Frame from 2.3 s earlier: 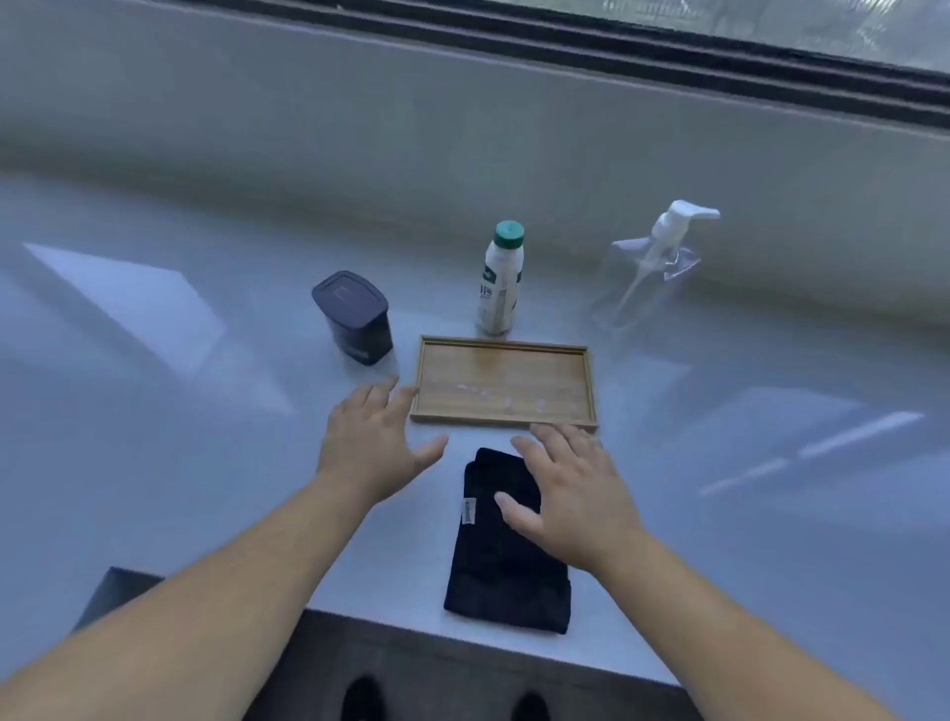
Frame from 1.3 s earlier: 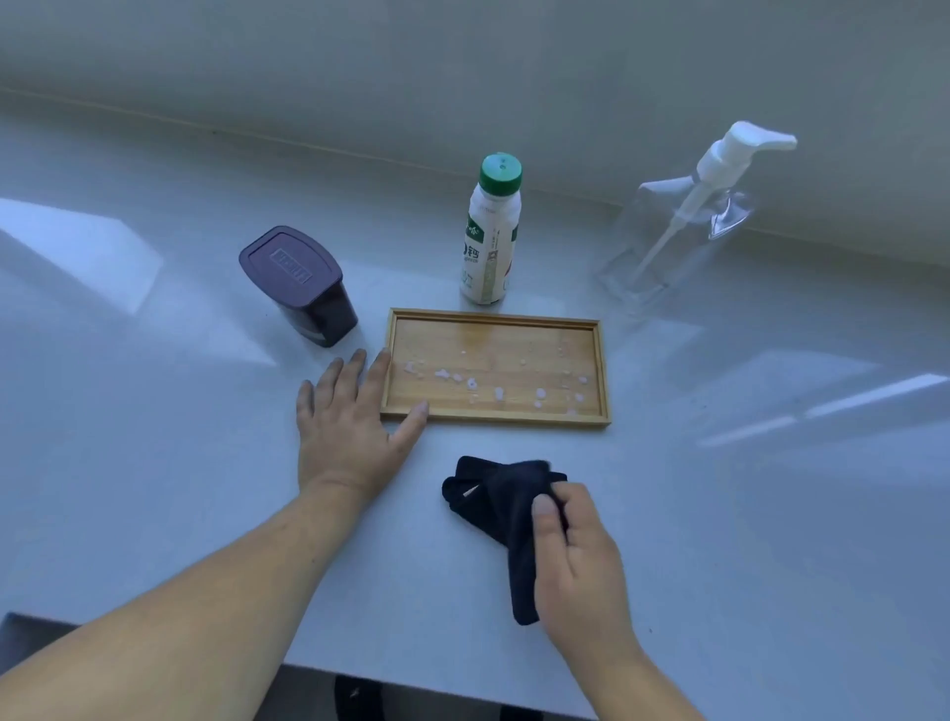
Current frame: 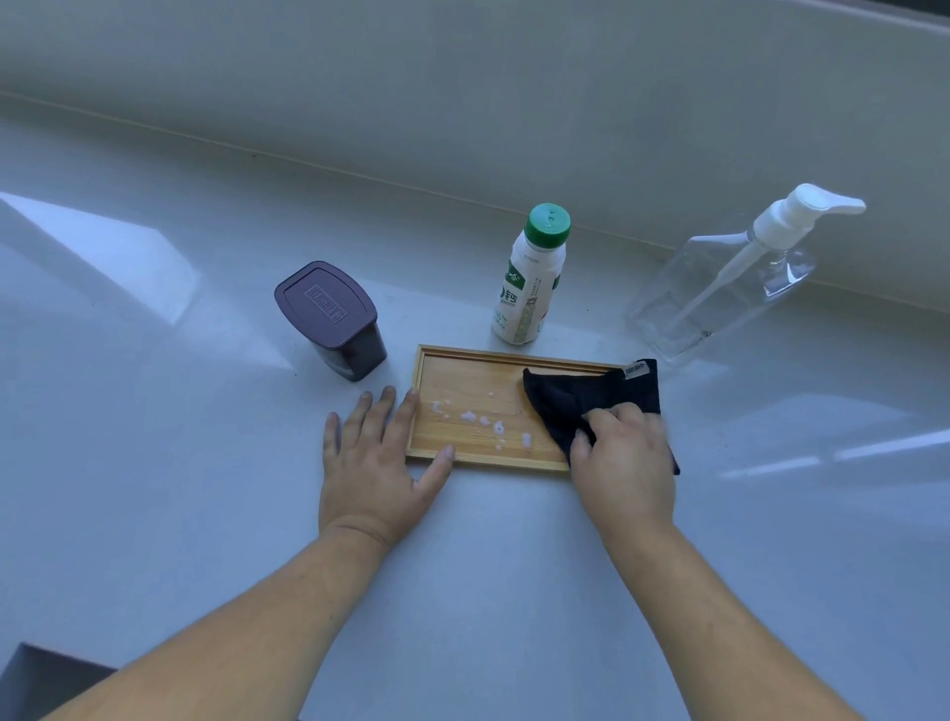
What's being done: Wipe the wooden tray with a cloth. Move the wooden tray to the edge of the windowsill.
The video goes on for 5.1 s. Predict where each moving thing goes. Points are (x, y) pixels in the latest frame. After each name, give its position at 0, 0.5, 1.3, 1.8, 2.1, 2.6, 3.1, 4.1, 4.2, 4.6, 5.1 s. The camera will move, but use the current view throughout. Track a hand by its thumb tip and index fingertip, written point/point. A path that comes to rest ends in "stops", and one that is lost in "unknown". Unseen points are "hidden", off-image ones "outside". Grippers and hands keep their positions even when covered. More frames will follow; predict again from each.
dark navy cloth: (597, 401) (480, 381) (441, 378) (585, 411) (550, 406) (494, 401) (457, 391) (516, 559) (523, 580) (533, 597) (533, 597)
wooden tray: (522, 410) (522, 410) (522, 410) (522, 410) (522, 410) (522, 410) (522, 410) (522, 410) (522, 410) (522, 410) (544, 421)
left hand: (444, 445)/(407, 394) (446, 445)/(405, 396) (446, 447)/(406, 395) (459, 450)/(409, 398) (458, 449)/(412, 395) (456, 451)/(412, 397) (450, 452)/(413, 399) (462, 453)/(413, 398) (461, 451)/(412, 396) (459, 449)/(412, 397) (453, 427)/(433, 381)
right hand: (588, 438)/(590, 438) (489, 405)/(492, 401) (433, 393)/(439, 399) (587, 435)/(606, 446) (548, 429)/(565, 445) (497, 424)/(511, 430) (464, 413)/(468, 407) (526, 599)/(545, 599) (512, 615)/(526, 617) (653, 433)/(672, 409) (695, 411)/(667, 418)

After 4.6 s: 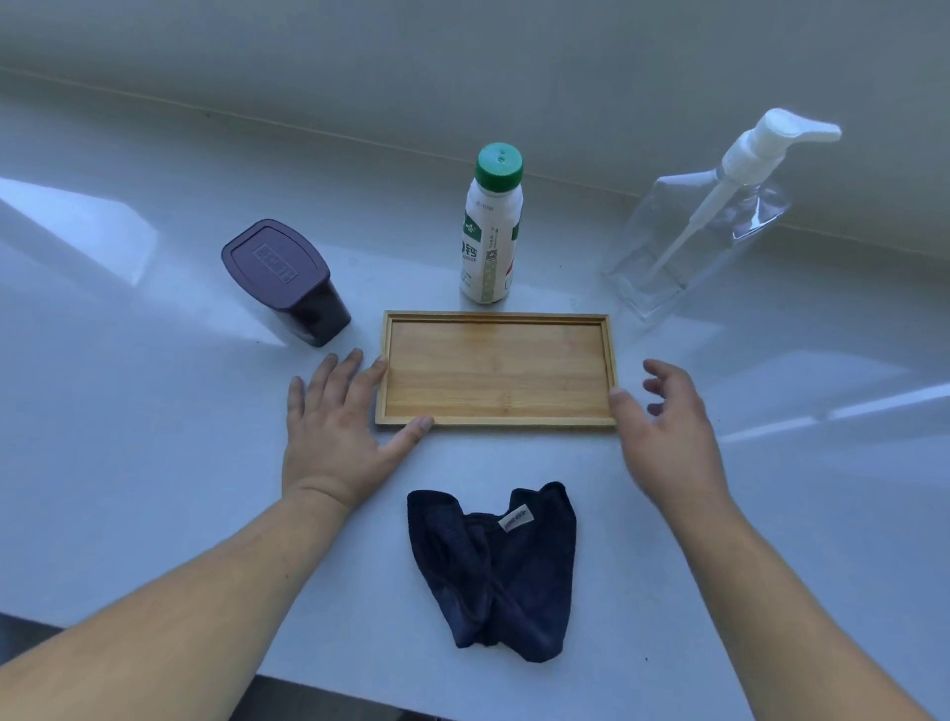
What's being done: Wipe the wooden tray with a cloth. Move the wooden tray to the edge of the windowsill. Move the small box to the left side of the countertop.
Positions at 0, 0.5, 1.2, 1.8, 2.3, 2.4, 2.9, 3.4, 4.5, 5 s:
wooden tray: (497, 370) (507, 381) (788, 438) (876, 343) (859, 275) (859, 273) (864, 270) (828, 280) stops
small purple-lidded box: (287, 282) (287, 282) (287, 282) (287, 282) (287, 282) (287, 282) (287, 282) (287, 282) (268, 276) outside
left hand: (422, 412)/(375, 362) (407, 387)/(393, 343) (705, 450)/(689, 419) (866, 336)/(827, 329) (859, 260)/(811, 274) (858, 253)/(810, 269) (857, 279)/(799, 260) (661, 382)/(602, 332) (267, 291)/(223, 206) outside
right hand: (615, 387)/(637, 363) (651, 361)/(629, 372) outside outside outside outside outside (752, 387)/(762, 347) (302, 300)/(270, 285) outside

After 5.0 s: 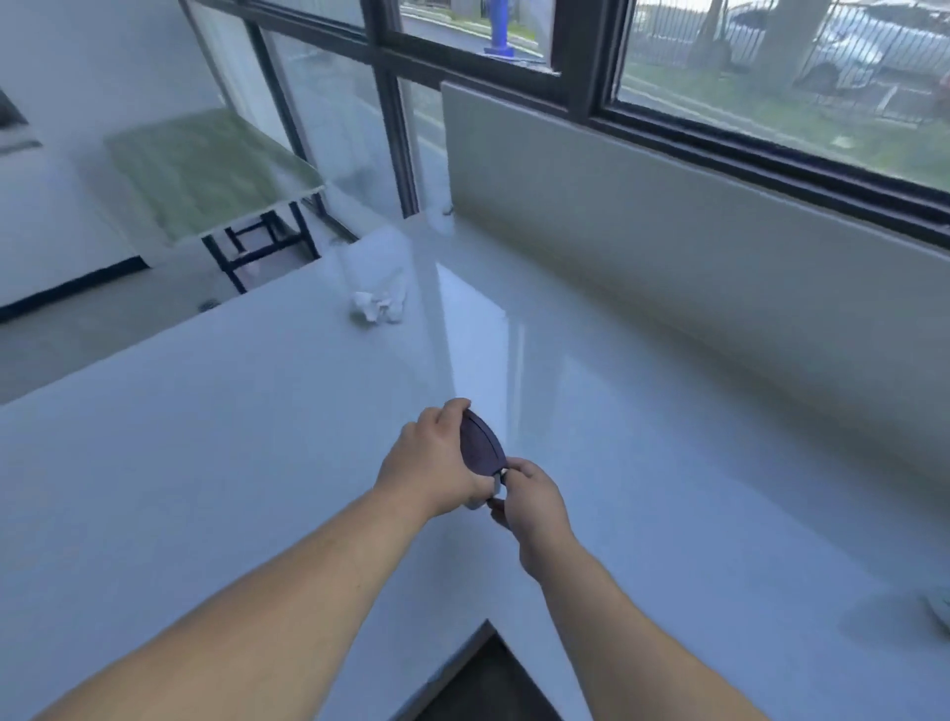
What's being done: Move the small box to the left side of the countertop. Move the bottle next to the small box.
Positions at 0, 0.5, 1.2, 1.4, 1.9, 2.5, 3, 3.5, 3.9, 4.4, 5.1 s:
small purple-lidded box: (479, 455) (90, 568) (23, 658) outside stops
white bottle with green cap: outside outside outside outside outside outside (633, 415) outside outside outside outside
left hand: (489, 491)/(464, 403) (54, 611)/(22, 527) (25, 637)/outside (215, 524)/(204, 473) (929, 580)/(890, 485) outside (653, 442)/(629, 404) outside outside outside (501, 480)/(488, 408)
right hand: (506, 488)/(485, 472) (128, 586)/(120, 570) (81, 628)/(96, 602) (293, 541)/(316, 508) outside outside (631, 461)/(626, 442) outside outside outside/(33, 548) (577, 503)/(633, 459)

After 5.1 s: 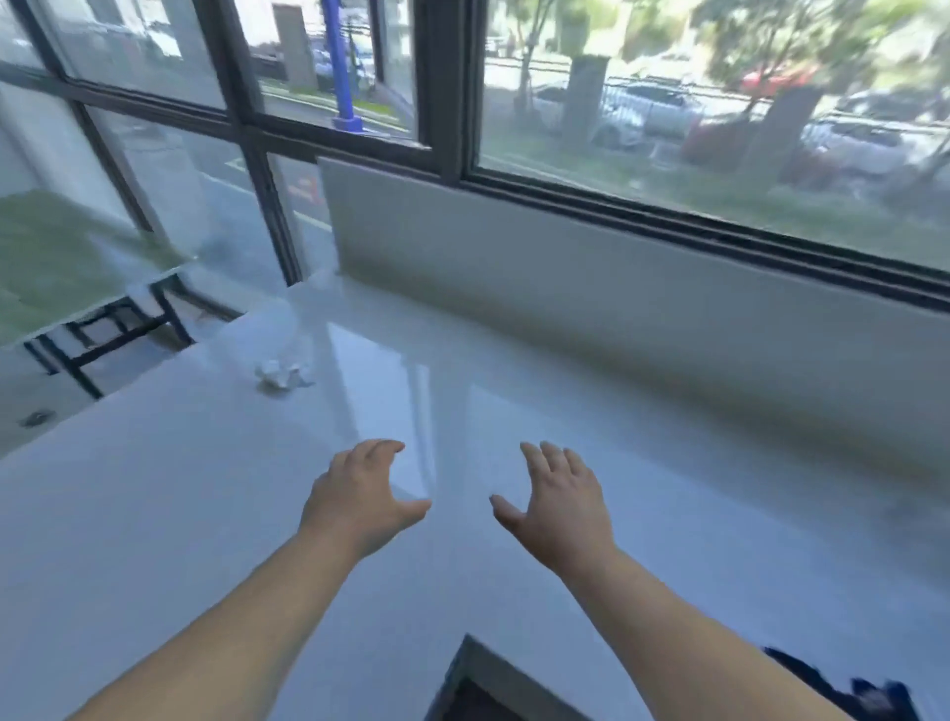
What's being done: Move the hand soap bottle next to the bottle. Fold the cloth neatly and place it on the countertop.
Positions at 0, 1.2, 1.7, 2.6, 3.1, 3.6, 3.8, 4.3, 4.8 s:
dark navy cloth: (853, 699) (853, 699) (853, 699) (853, 699) (853, 699) (853, 699) (853, 699) outside (828, 672)
clear pump soap bottle: hidden (891, 464) (451, 441) outside (21, 706) (21, 706) (21, 706) hidden hidden
left hand: (428, 495)/(399, 439) (948, 473)/(886, 401) (479, 461)/(421, 397) outside outside outside outside/(502, 706) outside/(806, 686) (881, 647)/(821, 618)
right hand: (495, 492)/(527, 445) (903, 505)/(893, 497) (480, 484)/(467, 471) outside outside/(79, 696) outside/(362, 679) outside/(640, 665) outside (908, 633)/(921, 649)

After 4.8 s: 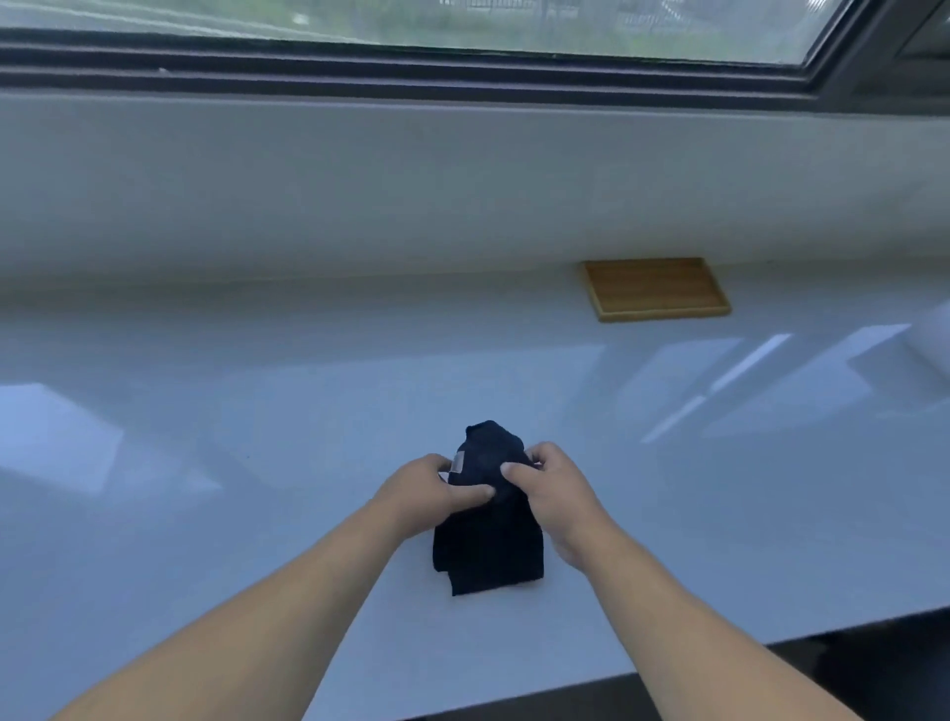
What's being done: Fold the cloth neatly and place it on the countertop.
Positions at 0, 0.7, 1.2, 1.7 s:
dark navy cloth: (488, 513) (501, 395) (496, 408) (485, 430)
left hand: (491, 491)/(462, 480) (511, 368)/(476, 349) (477, 357)/(472, 365) (484, 423)/(473, 394)
right hand: (504, 468)/(518, 474) (573, 372)/(574, 333) (551, 351)/(547, 361) (511, 425)/(506, 392)

